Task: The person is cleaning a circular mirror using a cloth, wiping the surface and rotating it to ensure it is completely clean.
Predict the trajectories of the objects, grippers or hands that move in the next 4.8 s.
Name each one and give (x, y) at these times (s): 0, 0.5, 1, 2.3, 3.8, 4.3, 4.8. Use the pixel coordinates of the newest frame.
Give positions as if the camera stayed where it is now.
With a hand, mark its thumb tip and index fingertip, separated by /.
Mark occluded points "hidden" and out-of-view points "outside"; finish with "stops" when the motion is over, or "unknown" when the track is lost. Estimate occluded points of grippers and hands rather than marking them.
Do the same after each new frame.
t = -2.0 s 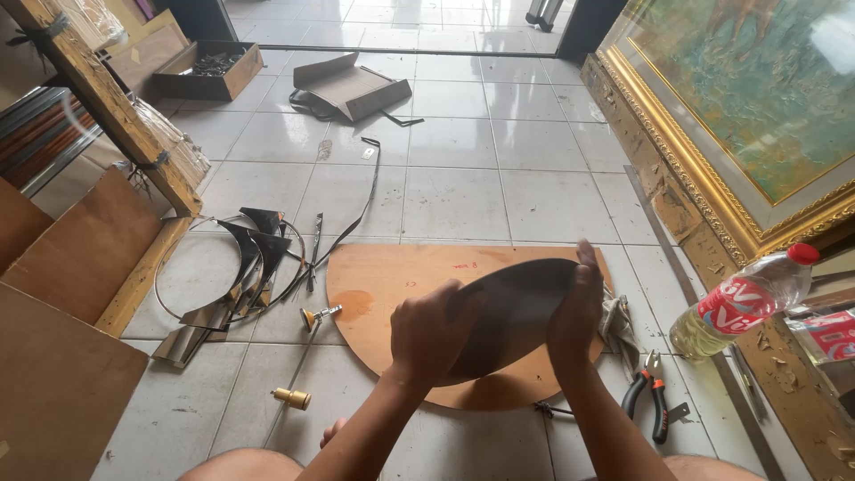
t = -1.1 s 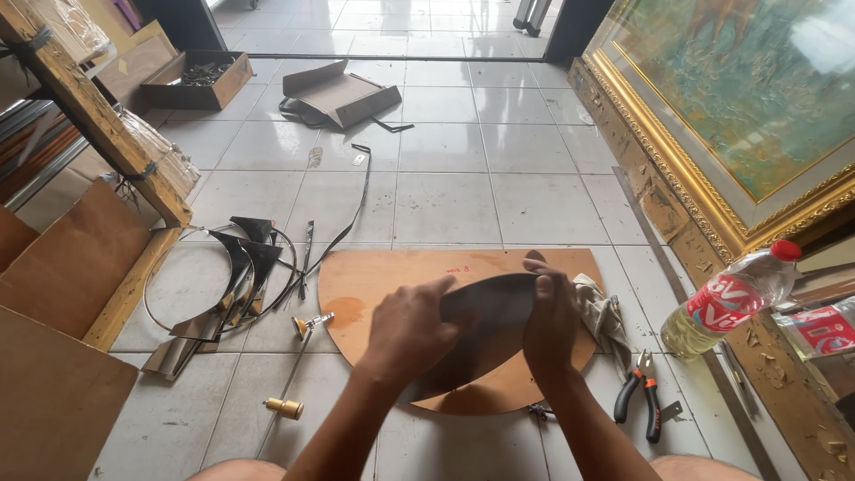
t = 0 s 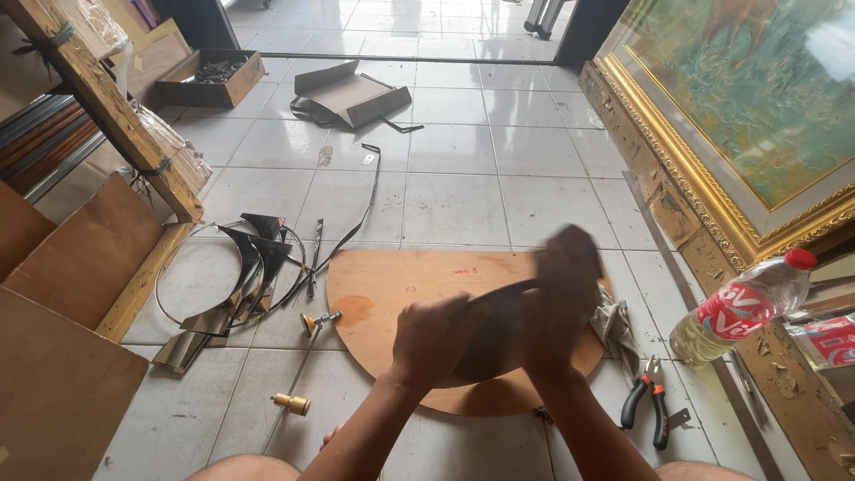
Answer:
round mirror: (494, 331) (492, 332) (491, 334) (492, 334) (512, 333) (505, 332) (473, 340)
piece of dark sandpaper: (574, 251) (538, 250) (536, 247) (549, 251) (601, 269) (596, 265) (525, 256)
left hand: (484, 306)/(468, 321) (487, 307)/(470, 318) (488, 310)/(470, 318) (482, 312)/(470, 318) (482, 311)/(469, 321) (477, 307)/(466, 311) (471, 302)/(470, 298)
right hand: (531, 289)/(528, 250) (497, 305)/(485, 267) (492, 300)/(480, 262) (508, 306)/(496, 269) (606, 286)/(597, 261) (594, 283)/(575, 257) (483, 318)/(471, 276)

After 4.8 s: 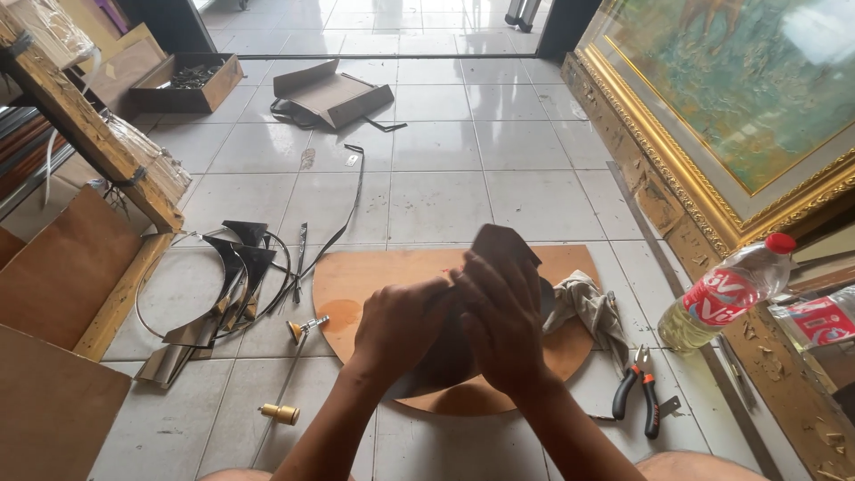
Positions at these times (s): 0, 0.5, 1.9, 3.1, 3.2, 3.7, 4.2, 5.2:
round mirror: (457, 337) (480, 315) (463, 325) (476, 328) (479, 328) (475, 328) (467, 333) (467, 334)
piece of dark sandpaper: (505, 249) (556, 243) (513, 236) (559, 255) (563, 259) (539, 253) (534, 239) (540, 243)
left hand: (454, 298)/(453, 294) (448, 289)/(445, 305) (441, 290)/(434, 297) (451, 298)/(444, 305) (457, 302)/(449, 307) (445, 308)/(445, 298) (460, 297)/(435, 322) (464, 296)/(446, 308)
right hand: (465, 314)/(452, 272) (537, 270)/(533, 236) (480, 288)/(469, 257) (561, 277)/(555, 247) (565, 279)/(561, 250) (543, 281)/(523, 254) (519, 280)/(502, 246) (516, 289)/(508, 249)

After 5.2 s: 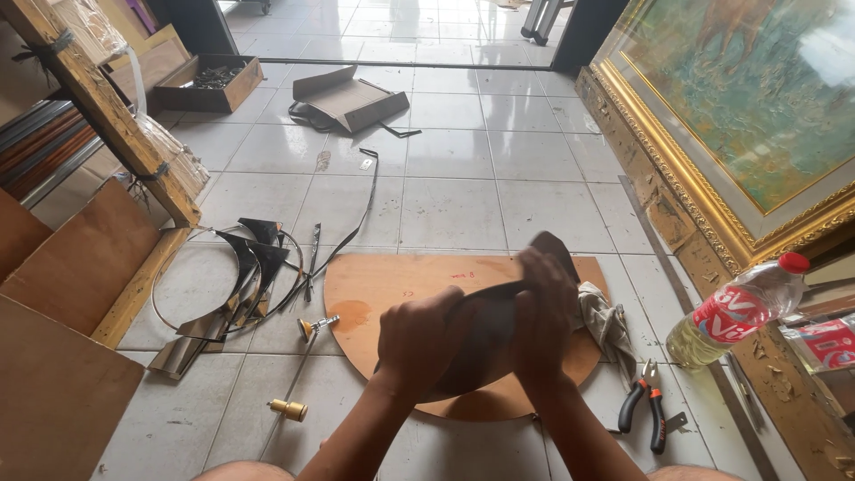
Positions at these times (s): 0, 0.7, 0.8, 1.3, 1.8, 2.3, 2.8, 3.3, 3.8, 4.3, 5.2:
round mirror: (478, 341) (478, 340) (477, 339) (480, 338) (479, 339) (480, 339) (481, 338) (484, 339) (482, 339) (480, 341) (502, 333)
piece of dark sandpaper: (553, 254) (567, 271) (560, 258) (558, 253) (561, 256) (566, 266) (563, 267) (567, 270) (570, 277) (571, 269) (591, 265)
right hand: (528, 298)/(520, 258) (571, 290)/(565, 264) (536, 286)/(541, 252) (536, 285)/(531, 272) (542, 288)/(537, 255) (558, 290)/(554, 257) (566, 288)/(560, 260) (576, 289)/(565, 262) (575, 296)/(570, 271) (566, 293)/(565, 261) (586, 285)/(569, 259)

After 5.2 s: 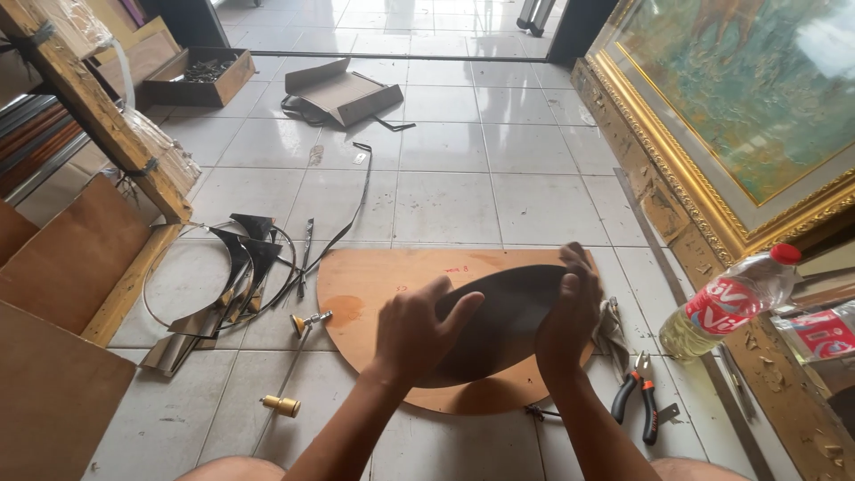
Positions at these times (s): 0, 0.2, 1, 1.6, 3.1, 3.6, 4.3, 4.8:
round mirror: (494, 326) (477, 327) (470, 331) (471, 329) (467, 334) (466, 335) (446, 334) (442, 326)
piece of dark sandpaper: (584, 258) (540, 246) (511, 239) (533, 244) (494, 234) (495, 235) (556, 311) (520, 379)
off-white cloth rag: (611, 326) (611, 326) (611, 326) (611, 326) (611, 326) (611, 326) (611, 326) (567, 311)
left hand: (476, 299)/(446, 308) (473, 293)/(450, 295) (466, 295)/(445, 314) (464, 290)/(444, 313) (470, 295)/(448, 315) (461, 293)/(440, 317) (434, 288)/(445, 262) (413, 324)/(394, 308)
right hand: (579, 278)/(563, 252) (530, 282)/(522, 249) (503, 277)/(508, 251) (552, 277)/(547, 243) (474, 301)/(464, 263) (480, 297)/(468, 267) (580, 285)/(572, 279) (560, 290)/(560, 317)

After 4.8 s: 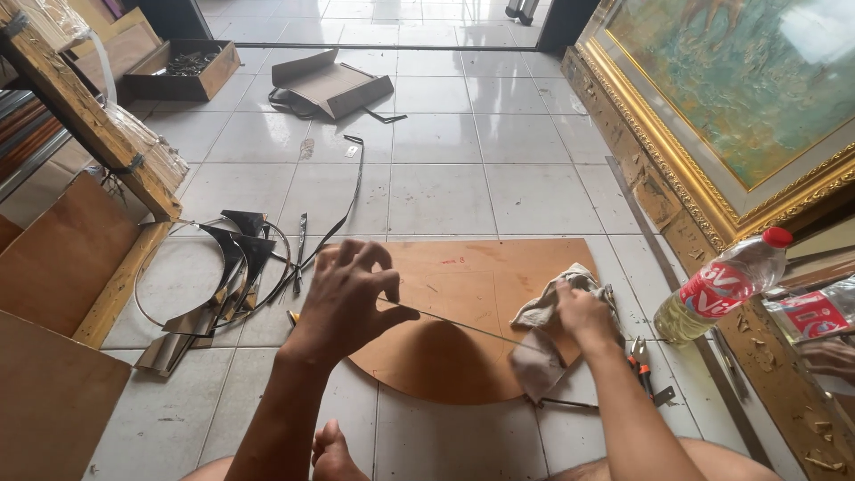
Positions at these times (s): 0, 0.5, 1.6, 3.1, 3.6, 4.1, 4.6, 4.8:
round mirror: (441, 318) (429, 297) (433, 308) (459, 305) (450, 327) (447, 317) (468, 317) (451, 330)
piece of dark sandpaper: (537, 366) (537, 366) (537, 366) (537, 366) (591, 247) hidden hidden hidden
off-white cloth rag: (566, 299) (549, 301) (487, 280) (515, 290) (526, 267) (519, 266) (531, 297) (551, 281)
left hand: (411, 317)/(392, 302) (407, 270)/(407, 285) (417, 272)/(417, 303) (418, 300)/(428, 299) (444, 286)/(450, 283) (434, 284)/(443, 290) (435, 315)/(434, 314) (456, 318)/(462, 287)
right hand: (556, 280)/(556, 306) (583, 275)/(598, 265) (531, 229)/(503, 242) (566, 238)/(532, 252) (447, 249)/(463, 265) (497, 223)/(497, 238) (575, 233)/(556, 247) (494, 247)/(511, 259)

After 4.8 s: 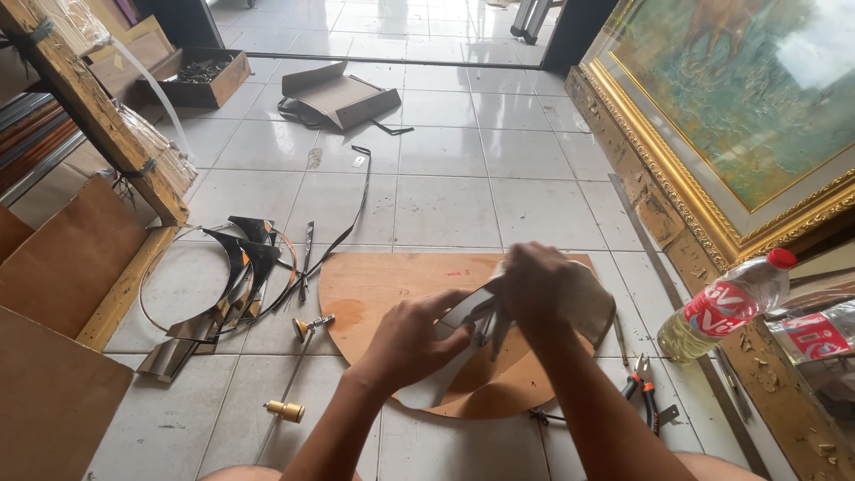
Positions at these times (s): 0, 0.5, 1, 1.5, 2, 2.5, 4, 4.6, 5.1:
round mirror: (461, 342) (453, 335) (450, 340) (456, 338) (476, 333) (458, 345) (458, 335) (436, 335) (421, 343)
off-white cloth rag: (572, 297) (508, 299) (559, 296) (517, 304) (541, 316) (566, 302) (517, 301) (525, 314) (503, 343)
left hand: (470, 330)/(475, 299) (443, 296)/(445, 310) (469, 312)/(463, 285) (459, 303)/(454, 311) (462, 316)/(459, 312) (466, 312)/(470, 312) (448, 297)/(451, 310) (423, 296)/(427, 270) (376, 270)/(383, 250)
right hand: (504, 260)/(520, 273) (516, 239)/(515, 254) (493, 264)/(509, 279) (531, 251)/(528, 263) (594, 252)/(558, 270) (516, 254)/(508, 281) (539, 248)/(536, 259) (534, 292)/(542, 272) (417, 314)/(436, 278)

